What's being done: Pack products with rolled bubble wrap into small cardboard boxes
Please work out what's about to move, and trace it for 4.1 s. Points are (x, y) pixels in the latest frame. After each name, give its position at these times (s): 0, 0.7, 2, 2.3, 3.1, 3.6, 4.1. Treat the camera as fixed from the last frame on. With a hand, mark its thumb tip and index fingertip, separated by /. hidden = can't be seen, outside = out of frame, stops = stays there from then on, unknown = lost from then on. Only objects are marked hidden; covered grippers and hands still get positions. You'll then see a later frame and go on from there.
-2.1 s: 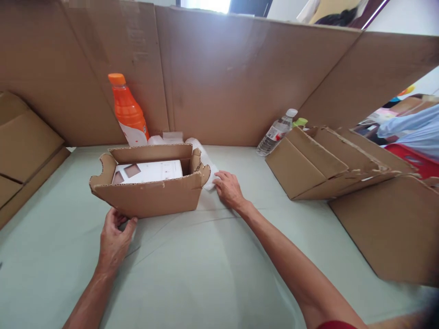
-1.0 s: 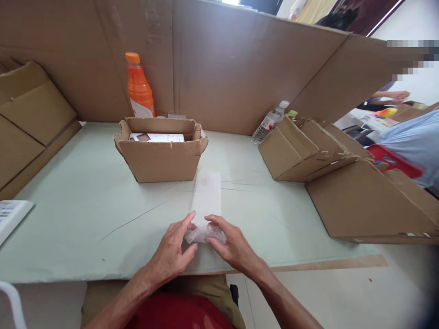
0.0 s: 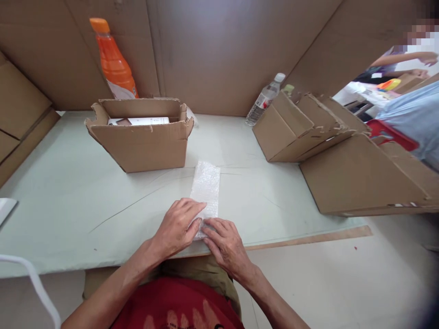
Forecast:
cardboard box holding a white carton: (143, 139) (143, 139) (143, 139) (143, 139) (157, 142) (161, 142) (162, 146)
bubble wrap strip: (205, 196) (203, 202) (189, 225) (190, 217) (183, 117) (183, 119) hidden
left hand: (197, 217)/(207, 206) (190, 212)/(196, 201) (186, 226)/(180, 211) (185, 217)/(176, 200) (135, 164)/(110, 146) (135, 164)/(111, 147) (135, 164)/(116, 151)
right hand: (207, 237)/(200, 231) (208, 225)/(207, 213) (201, 225)/(198, 229) (198, 223)/(197, 208) (173, 107)/(173, 110) (180, 118)/(177, 123) (200, 120)/(200, 120)

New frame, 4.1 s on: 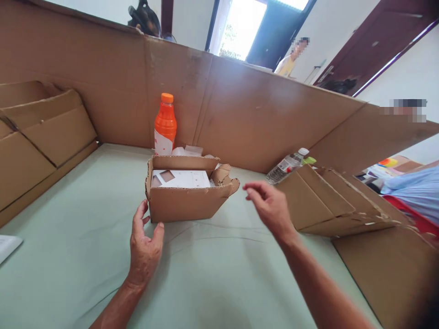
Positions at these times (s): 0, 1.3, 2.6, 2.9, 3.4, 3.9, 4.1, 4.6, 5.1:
cardboard box holding a white carton: (185, 195) (117, 253) (100, 173) (89, 139) (92, 143) stops
cardboard box holding red packets: (312, 199) (312, 199) (312, 199) (312, 199) (312, 199) (312, 199) (318, 204) (245, 247) (191, 220)
left hand: (161, 220)/(145, 200) (62, 285)/(43, 274) (66, 194)/(71, 189) (73, 202)/(72, 196) (90, 208)/(87, 202) unknown

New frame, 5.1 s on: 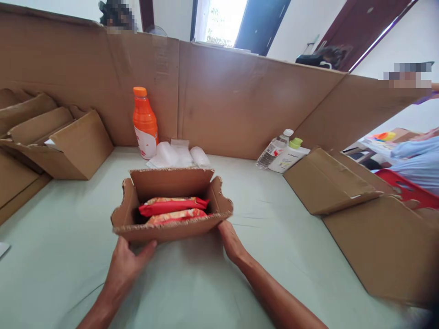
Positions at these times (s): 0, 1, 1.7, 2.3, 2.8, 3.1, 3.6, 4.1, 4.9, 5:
cardboard box holding red packets: (171, 210) (165, 196) stops
long bubble wrap strip: (200, 156) (246, 233) (236, 269) (256, 250) (248, 261) (248, 261) (248, 261) (249, 251) (200, 291) (202, 290)
small bent bubble wrap piece: hidden hidden (193, 255) (187, 269) (179, 292) (215, 279) (218, 157) stops
left hand: (155, 238)/(141, 225) (162, 265)/(150, 241) (154, 265)/(143, 242) (173, 282)/(173, 256) (172, 289)/(175, 265) (170, 290)/(168, 263) (139, 263)/(128, 239) (142, 231)/(121, 209) (173, 311)/(178, 281) (176, 305)/(179, 274)
right hand: (219, 215)/(205, 222) (241, 248)/(239, 244) (243, 250)/(238, 245) (290, 214)/(287, 213) outside/(181, 278) (220, 276)/(225, 289) (229, 166)/(228, 165) (203, 229)/(199, 217) (231, 291)/(225, 279) (236, 320)/(229, 304)

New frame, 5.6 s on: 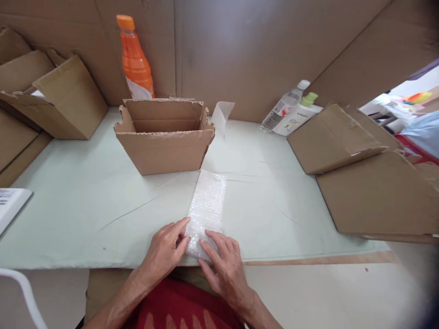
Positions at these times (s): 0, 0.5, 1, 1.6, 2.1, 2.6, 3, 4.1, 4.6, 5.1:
cardboard box holding red packets: (165, 139) (165, 139) (165, 139) (165, 139) (165, 139) (165, 139) (166, 127) (138, 148) (176, 148) (77, 146)
long bubble wrap strip: (206, 212) (201, 214) (199, 223) (188, 228) (178, 234) (192, 213) (206, 165) outside stops
left hand: (185, 234)/(191, 220) (184, 243)/(193, 231) (183, 244)/(193, 229) (179, 234)/(171, 212) (172, 231)/(164, 208) (174, 227)/(163, 198) (136, 149)/(136, 120) (102, 186)/(90, 166) (147, 189)/(131, 172) (81, 197)/(47, 189)
right hand: (205, 255)/(200, 244) (212, 246)/(204, 239) (206, 243)/(199, 233) (195, 240)/(191, 232) (182, 251)/(186, 229) (198, 220)/(196, 210) (222, 180)/(221, 176) (200, 126)/(192, 123) (189, 169)/(198, 170) (113, 157)/(122, 148)

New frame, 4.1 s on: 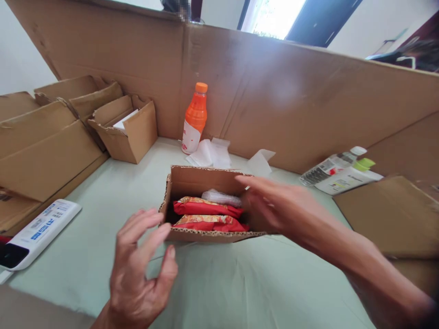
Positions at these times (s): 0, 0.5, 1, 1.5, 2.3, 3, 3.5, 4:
cardboard box holding red packets: (209, 208) (224, 198) (135, 178) (126, 168) (123, 168) (101, 168) (89, 162) (82, 166)
white power bank: (40, 233) (40, 233) (40, 233) (49, 219) (47, 226) (33, 240) stops
left hand: (164, 242)/(170, 226) (185, 237)/(172, 212) (121, 230)/(95, 215) (63, 225)/(33, 207) (46, 237)/(27, 216) (81, 219)/(57, 200) (88, 207)/(62, 191) (107, 217)/(86, 200)
right hand: (273, 196)/(258, 186) (233, 223)/(239, 223) (160, 192)/(166, 182) (148, 190)/(158, 174) (149, 191)/(157, 175) (142, 188)/(145, 168) (130, 186)/(132, 169) (128, 197)/(128, 191)

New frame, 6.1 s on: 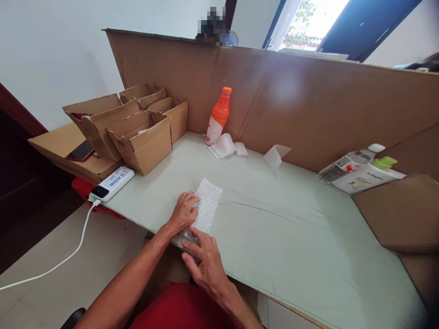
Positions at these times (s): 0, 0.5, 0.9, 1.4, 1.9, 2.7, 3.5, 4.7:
flat bubble wrap sheet: (204, 208) (207, 206) (212, 201) (214, 203) (214, 203) (214, 204) (204, 190) (231, 153)
curled bubble wrap sheet: (222, 146) (222, 146) (222, 146) (222, 146) (241, 155) (254, 174) (260, 151) (217, 150)
right hand: (188, 253)/(182, 244) (212, 201)/(210, 192) (219, 197)/(217, 190) (219, 170)/(217, 165) (245, 173)/(244, 167) (220, 212)/(219, 201) (259, 156)/(258, 158) (236, 154)/(241, 151)

